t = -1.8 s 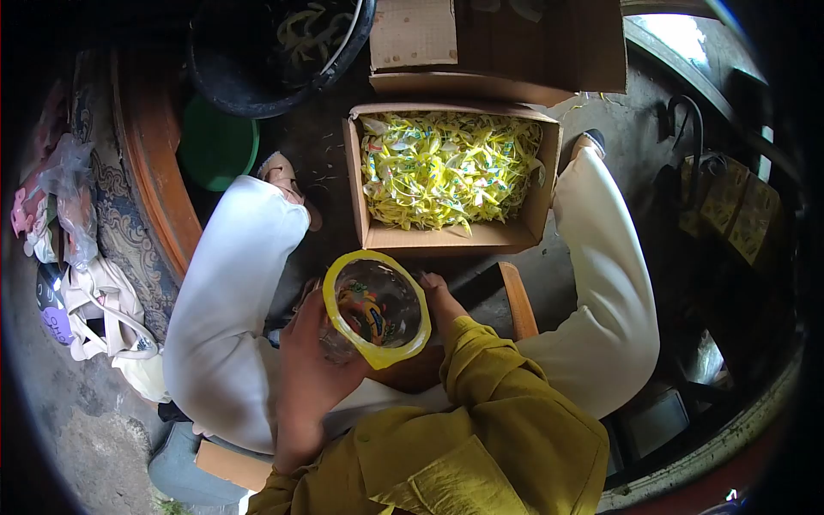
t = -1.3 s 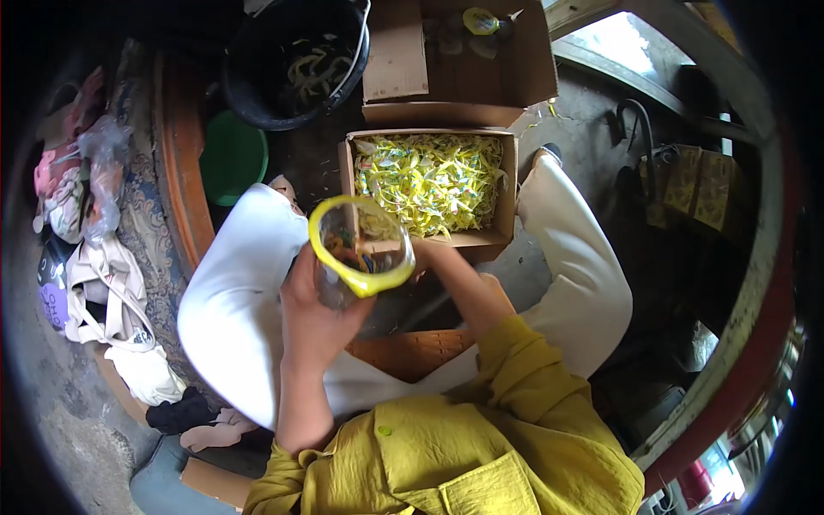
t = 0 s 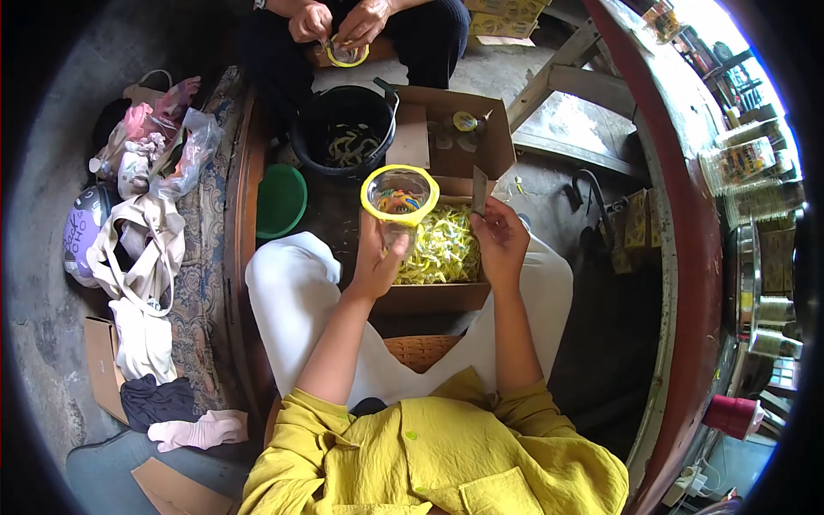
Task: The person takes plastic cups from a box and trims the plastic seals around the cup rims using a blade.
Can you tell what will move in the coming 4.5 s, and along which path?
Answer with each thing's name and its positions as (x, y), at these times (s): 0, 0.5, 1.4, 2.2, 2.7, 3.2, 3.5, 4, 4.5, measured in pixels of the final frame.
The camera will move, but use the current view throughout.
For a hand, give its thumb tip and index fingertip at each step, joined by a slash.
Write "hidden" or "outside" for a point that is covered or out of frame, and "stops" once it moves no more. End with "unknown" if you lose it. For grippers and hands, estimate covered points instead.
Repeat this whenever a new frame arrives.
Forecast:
clear plastic cup with yellow rim: (398, 206) (393, 178) (390, 222) (401, 217) (415, 224) (412, 224) (405, 219) (403, 218) (410, 216)
small metal blade: (479, 191) (460, 184) (453, 217) (454, 204) (463, 193) (464, 192) (468, 199) (455, 206) (459, 199)
left hand: (409, 237)/(390, 194) (425, 218)/(370, 163) (430, 253)/(373, 198) (434, 250)/(371, 199) (433, 258)/(387, 197) (435, 264)/(397, 197) (436, 259)/(393, 192) stops
right hand: (472, 218)/(482, 199) (457, 210)/(468, 197) (453, 241)/(462, 220) (456, 229)/(464, 206) (465, 224)/(472, 194) (468, 222)/(475, 193) (466, 228)/(480, 202) (457, 234)/(463, 209) (459, 226)/(467, 200)

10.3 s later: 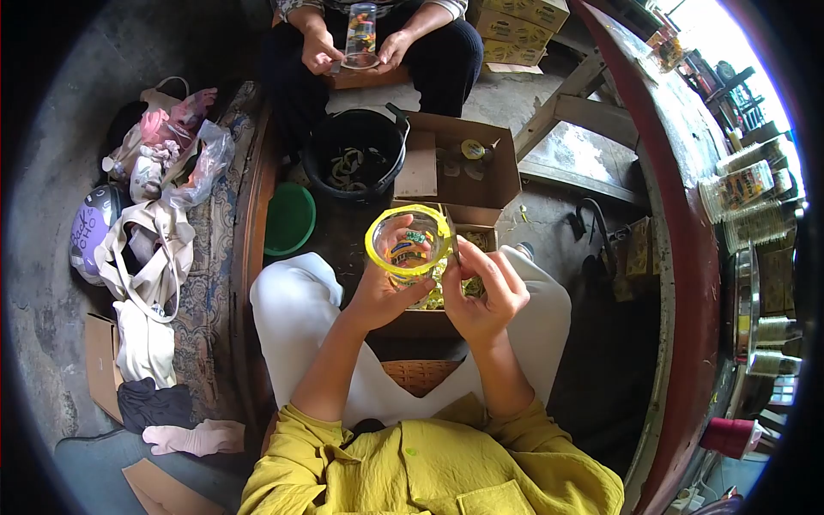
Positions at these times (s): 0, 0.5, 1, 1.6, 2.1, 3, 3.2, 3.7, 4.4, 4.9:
small metal blade: (453, 239) (462, 228) (467, 223) (453, 233) (454, 234) (457, 232) (460, 231) (467, 224) (460, 225) (455, 222)
right hand: (458, 263)/(462, 237) (465, 255)/(471, 228) (468, 251)/(477, 226) (458, 258)/(464, 237) (458, 257)/(462, 235) (461, 258)/(467, 234) (463, 256)/(470, 232) (469, 251)/(475, 225) (464, 252)/(469, 226) (459, 247)/(464, 221)

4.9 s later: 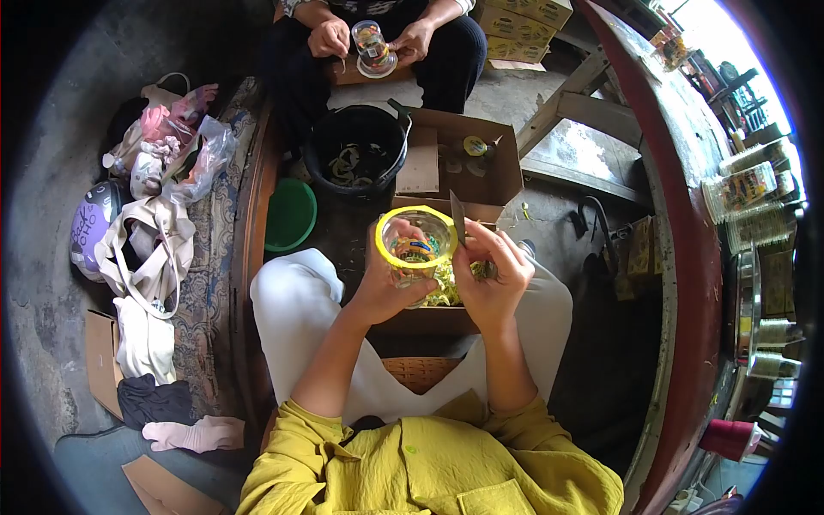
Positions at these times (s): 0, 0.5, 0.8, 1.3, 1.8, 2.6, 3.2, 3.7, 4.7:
left hand: (431, 286)/(408, 222) (426, 267)/(398, 209) (427, 267)/(397, 210) (433, 268)/(399, 215) (435, 269)/(407, 217) (434, 280)/(420, 226) (434, 284)/(417, 229) (426, 267)/(407, 215) (426, 275)/(418, 219)

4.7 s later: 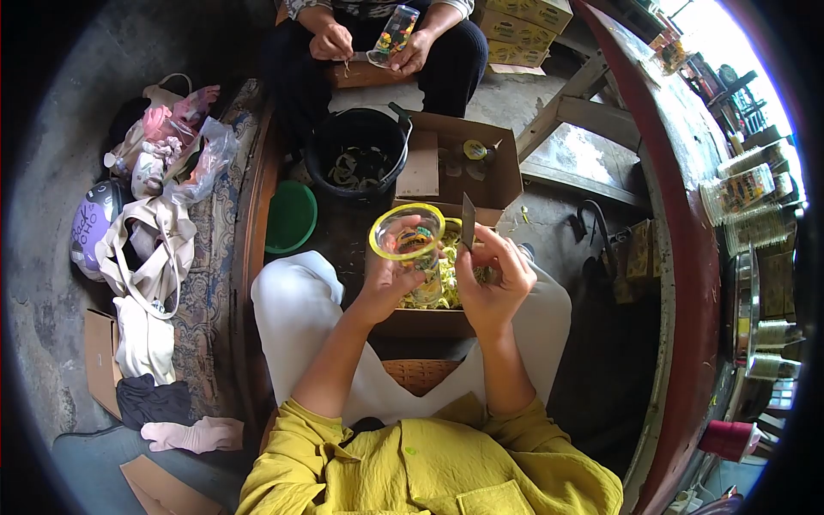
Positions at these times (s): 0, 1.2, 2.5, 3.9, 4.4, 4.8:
clear plastic cup with yellow rim: (409, 242) (414, 248) (416, 251) (411, 250) (415, 259) (404, 244)
small metal blade: (467, 221) (452, 228) stops
left hand: (427, 276)/(419, 221) (423, 285)/(418, 229) (431, 288)/(420, 225) (430, 284)/(417, 229) (432, 294)/(428, 241) (425, 278)/(409, 224)
right hand: (467, 250)/(475, 223) (459, 253)/(463, 228) stops

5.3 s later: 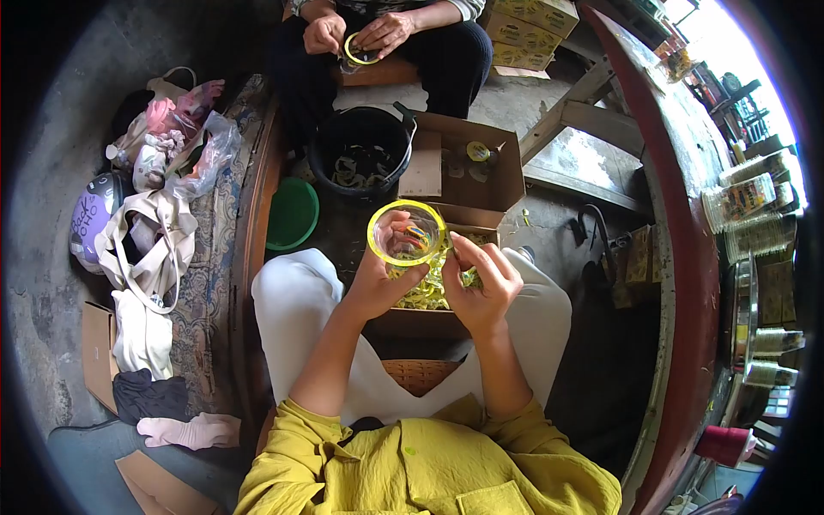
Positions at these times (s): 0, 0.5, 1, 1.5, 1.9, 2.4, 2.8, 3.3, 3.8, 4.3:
clear plastic cup with yellow rim: (406, 238) (418, 247) (417, 253) (414, 258) (420, 251) (414, 239) (420, 244) (415, 250) (410, 242) (410, 241)
small metal blade: (447, 237) (450, 233) (447, 231) (439, 229) (451, 225) (446, 221) (453, 222) (465, 216) (451, 228) (446, 228)
left hand: (426, 272)/(406, 217) (429, 281)/(414, 225) (426, 291)/(423, 233) (429, 293)/(426, 244) (430, 281)/(417, 230) (434, 264)/(408, 211) (433, 272)/(416, 217) (429, 280)/(426, 222) (425, 263)/(413, 214) (429, 268)/(416, 214)
right hand: (456, 254)/(456, 234) (459, 253)/(460, 231) (459, 253)/(458, 232) (455, 253)/(451, 233) (465, 248)/(463, 228) (456, 249)/(458, 227) (460, 248)/(460, 223) (465, 244)/(471, 220) (454, 253)/(458, 231) (455, 250)/(455, 228)

